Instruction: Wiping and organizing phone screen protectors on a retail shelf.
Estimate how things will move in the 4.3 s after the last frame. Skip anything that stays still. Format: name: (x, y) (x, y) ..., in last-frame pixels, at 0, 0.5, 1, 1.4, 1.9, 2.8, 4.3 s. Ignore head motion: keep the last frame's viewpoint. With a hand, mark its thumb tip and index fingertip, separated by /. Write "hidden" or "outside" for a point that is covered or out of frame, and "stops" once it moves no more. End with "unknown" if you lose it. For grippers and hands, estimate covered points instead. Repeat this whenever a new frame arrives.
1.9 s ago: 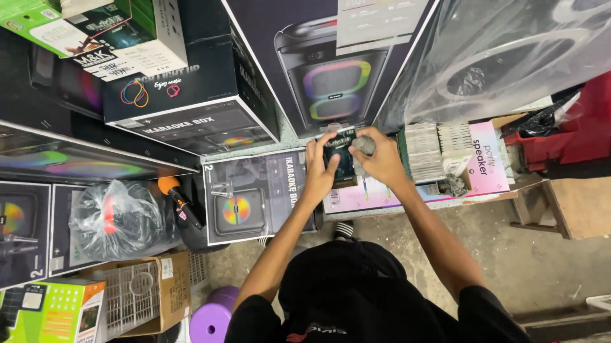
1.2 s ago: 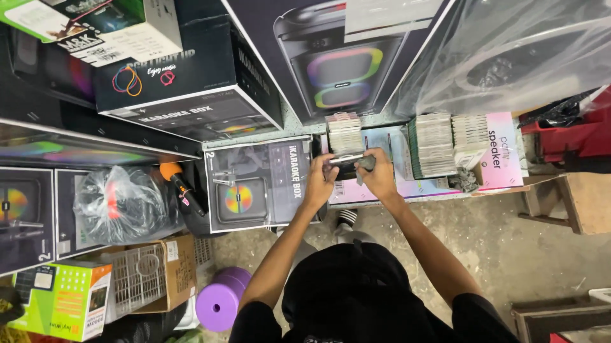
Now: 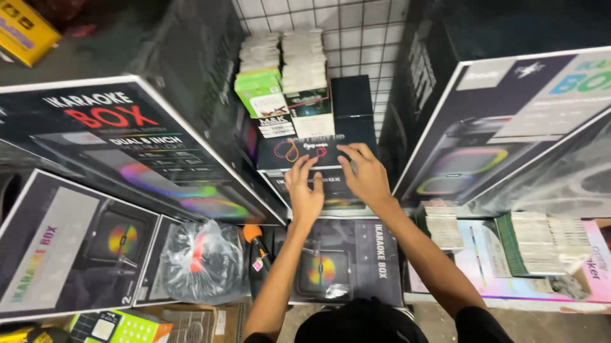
gray wiping cloth: hidden hidden (394, 195) (449, 220) (495, 239) hidden (484, 262)
small box of screen protectors: (443, 229) (443, 229) (443, 229) (443, 229) (443, 229) (458, 230) (447, 244)
small red rubber band: (322, 152) (333, 149) (381, 178) (418, 196) (462, 221) (440, 235) hidden
left hand: (319, 176)/(316, 159) (331, 163)/(328, 145) (382, 180)/(383, 171) (422, 188)/(426, 182) (461, 229)/(476, 222) (448, 233)/(447, 231) (439, 244)/(430, 215)
right hand: (341, 159)/(339, 147) (331, 154)/(333, 151) (384, 180)/(386, 178) (437, 202)/(437, 203) (487, 207)/(481, 215) (481, 242)/(465, 221) (468, 245)/(464, 214)

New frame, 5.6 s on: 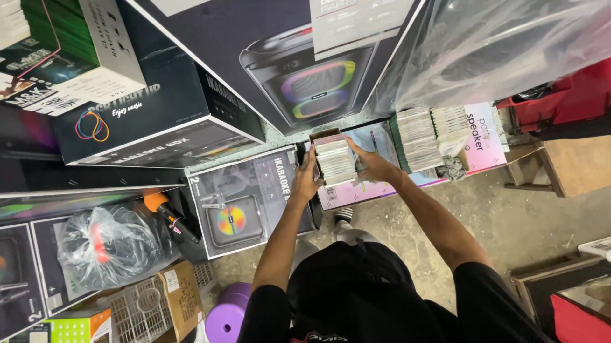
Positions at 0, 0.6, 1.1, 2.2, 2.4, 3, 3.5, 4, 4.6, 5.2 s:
gray wiping cloth: (360, 169) (381, 166) (362, 181) (371, 190) (376, 190) (333, 202) (211, 170) (130, 110) (139, 116) (194, 133)
small box of screen protectors: (334, 160) (331, 162) (327, 153) (371, 144) (380, 139) (361, 132) stops
white cardboard display box: (110, 74) (110, 74) (110, 74) (110, 74) (110, 74) (110, 74) (110, 74) (110, 74) (127, 78) (158, 129)
large red rubber band: (52, 52) (52, 52) (52, 52) (52, 52) (52, 52) (52, 52) (52, 52) (52, 52) (78, 53) (136, 108)
stack of green screen protector packs: outside outside outside outside outside outside outside outside outside (99, 4)
second stack of green screen protector packs: (24, 33) (24, 33) (24, 33) (24, 33) (24, 33) (24, 33) (24, 33) (24, 33) (30, 22) (97, 78)
left hand: (323, 182)/(312, 143) (319, 179)/(312, 152) (326, 176)/(298, 152) (359, 173)/(349, 149) (372, 171)/(358, 144) (298, 166)/(298, 158) (147, 153)/(140, 139) (71, 97)/(13, 71) (58, 94)/(64, 80) (59, 84)/(89, 80)
right hand: (355, 177)/(346, 135) (370, 155)/(371, 137) (343, 171)/(344, 144) (382, 173)/(385, 168) (394, 168)/(383, 172) (332, 194)/(327, 188) (193, 142)/(209, 157) (86, 89)/(62, 11) (94, 85)/(89, 54) (162, 79)/(165, 88)

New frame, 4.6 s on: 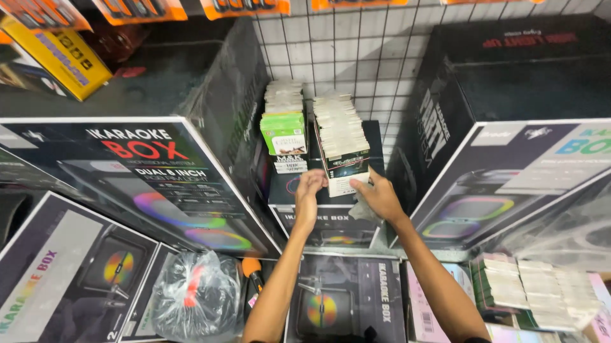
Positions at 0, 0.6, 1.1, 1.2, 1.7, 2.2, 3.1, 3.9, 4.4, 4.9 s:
gray wiping cloth: (364, 209) (388, 233) (385, 245) (388, 245) hidden hidden (411, 331) hidden hidden (405, 284)
white cardboard display box: (347, 183) (346, 222) (355, 240) (356, 248) (354, 287) (363, 303) (396, 307) stops
large red rubber band: (346, 162) (347, 203) (352, 219) (355, 238) (376, 281) (378, 290) (380, 300) (383, 286) (399, 317) (352, 277)
stack of green screen protector packs: (335, 112) (357, 145) (346, 161) (347, 171) (342, 256) (356, 274) (385, 281) stops
second stack of green screen protector packs: (343, 142) (349, 179) (352, 197) (355, 215) (365, 304) (368, 315) (396, 316) stops
left hand: (318, 179)/(322, 172) (313, 173)/(325, 177) (317, 190)/(325, 183) (319, 196)/(328, 184) (323, 274)/(328, 253) (337, 290)/(335, 275) (362, 293)/(365, 294) (365, 273)/(365, 278) (388, 320)/(392, 314) (361, 265)/(362, 269)
right hand: (352, 181)/(354, 165) (391, 192)/(379, 197) (384, 193)/(362, 198) (387, 198)/(363, 201) (371, 255)/(358, 227) (380, 277)/(367, 277) (399, 299)/(398, 300) (403, 288)/(406, 287) (410, 316)/(409, 315) (388, 266)/(386, 266)

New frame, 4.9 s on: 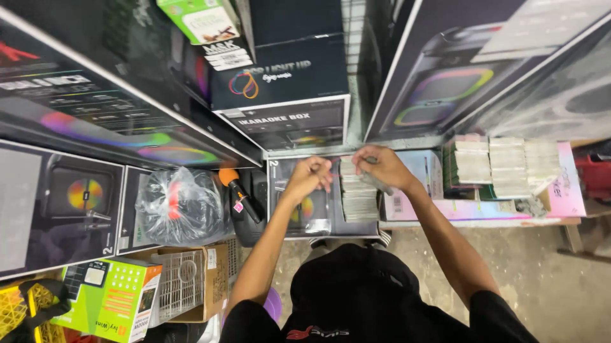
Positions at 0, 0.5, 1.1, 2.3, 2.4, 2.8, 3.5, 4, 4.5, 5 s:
gray wiping cloth: (375, 179) (319, 128) (391, 178) hidden hidden hidden hidden hidden hidden hidden
large red rubber band: (325, 175) (249, 94) (264, 101) stops
stack of green screen protector packs: (357, 173) (357, 173) (357, 173) (365, 175) (365, 175) (364, 175) (357, 178) (362, 173) (360, 173) (333, 154)
left hand: (330, 164)/(331, 168) (258, 86)/(256, 90) (334, 156)/(329, 142) (368, 202)/(342, 160) (368, 203)/(341, 160) (366, 202)/(340, 159) (357, 195)/(327, 160) (362, 196)/(336, 169) (360, 194)/(337, 157) (338, 184)/(313, 136)
right hand: (358, 162)/(355, 163) (300, 94)/(296, 87) (362, 159)/(362, 147) (373, 192)/(370, 156) (374, 192)/(369, 156) (379, 195)/(365, 151) (375, 199)/(359, 152) (379, 190)/(364, 143) (381, 190)/(367, 150) (351, 175)/(333, 125)

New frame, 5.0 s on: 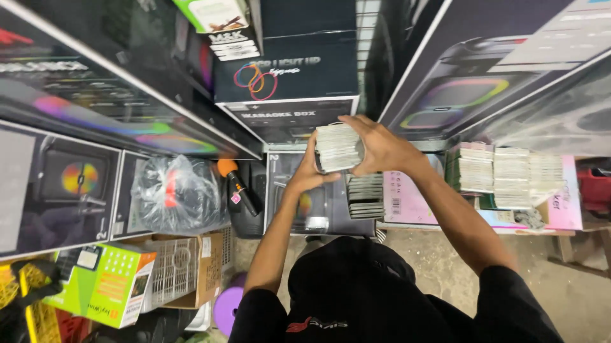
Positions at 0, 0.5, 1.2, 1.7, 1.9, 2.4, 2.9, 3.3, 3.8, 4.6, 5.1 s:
white cardboard display box: (366, 193) (366, 193) (366, 193) (366, 193) (366, 193) (366, 205) (424, 197) (451, 199) (428, 191) stops
stack of green screen protector packs: (338, 148) (285, 160) (284, 157) stops
second stack of green screen protector packs: (366, 197) (366, 197) (366, 197) (366, 197) (366, 197) (375, 189) (452, 179) (482, 178) (491, 175) (475, 198) (429, 183)
left hand: (341, 179)/(319, 128) (285, 185)/(273, 146) (285, 184)/(268, 158) (305, 201)/(305, 205) (330, 206)/(332, 196) (361, 214)/(352, 182) (405, 203)/(408, 167) (437, 208)/(441, 177) (448, 198)/(448, 158) (456, 218)/(447, 179) (423, 200)/(399, 161)
right hand: (356, 172)/(341, 119) (292, 175)/(283, 136) (283, 171)/(294, 134) (325, 151)/(326, 145) (381, 147)/(381, 146) (379, 223)/(384, 198) (436, 211)/(459, 190) (479, 202)/(512, 156) (478, 198)/(504, 150) (477, 208)/(480, 182) (434, 199)/(436, 164)

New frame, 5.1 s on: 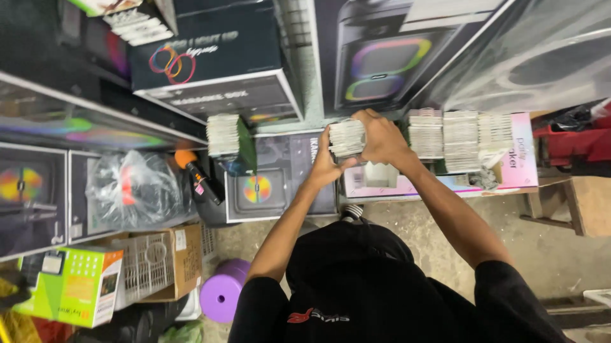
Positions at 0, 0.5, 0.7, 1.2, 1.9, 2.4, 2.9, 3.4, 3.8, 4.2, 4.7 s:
gray wiping cloth: hidden hidden hidden hidden hidden (251, 152) (224, 99) (283, 87) (252, 93) (261, 99) (251, 118)
second stack of green screen protector packs: (347, 139) (259, 176) (240, 179) (223, 165) (227, 153) stops
green-edged screen protector pack: hidden hidden hidden hidden (232, 187) (224, 144) (245, 118) (278, 120) (282, 136) (268, 118) (257, 111)
left hand: (356, 160)/(329, 123) (270, 191)/(249, 160) (251, 194)/(232, 164) (231, 185)/(202, 157) (200, 165)/(185, 146) (231, 149)/(237, 139) (219, 100)/(252, 101) (250, 97)/(288, 101) (249, 105)/(280, 99) (240, 95)/(274, 94) (229, 94)/(260, 92)
right hand: (358, 155)/(355, 120) (260, 191)/(257, 160) (241, 191)/(238, 163) (228, 185)/(242, 149) (240, 178)/(251, 173) (230, 128)/(239, 130) (224, 124)/(212, 105) (284, 100)/(281, 84) (247, 109)/(249, 82) (250, 112)/(259, 89) (245, 131)/(250, 106)

